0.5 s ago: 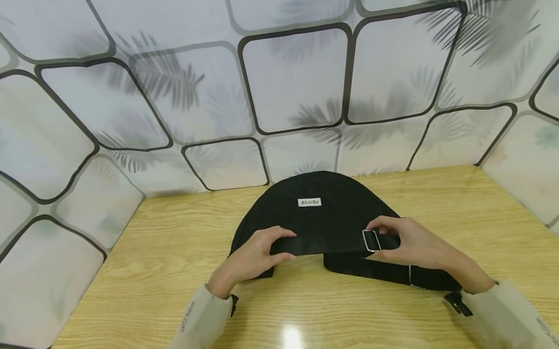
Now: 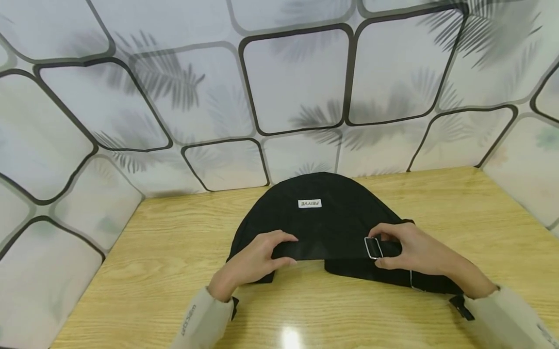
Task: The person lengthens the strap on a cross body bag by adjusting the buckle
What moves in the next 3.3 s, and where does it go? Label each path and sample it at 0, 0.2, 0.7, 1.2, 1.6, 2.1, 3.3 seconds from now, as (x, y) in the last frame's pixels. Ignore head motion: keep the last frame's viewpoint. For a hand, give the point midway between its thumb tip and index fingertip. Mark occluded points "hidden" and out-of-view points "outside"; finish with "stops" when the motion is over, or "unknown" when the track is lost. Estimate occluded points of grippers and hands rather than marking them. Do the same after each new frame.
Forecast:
left hand: (298, 251) (298, 252) (294, 255) (302, 258) (328, 257) (363, 253) (326, 281)
right hand: (370, 250) (371, 251) (387, 254) (395, 261) (408, 262) (434, 271) (440, 264)

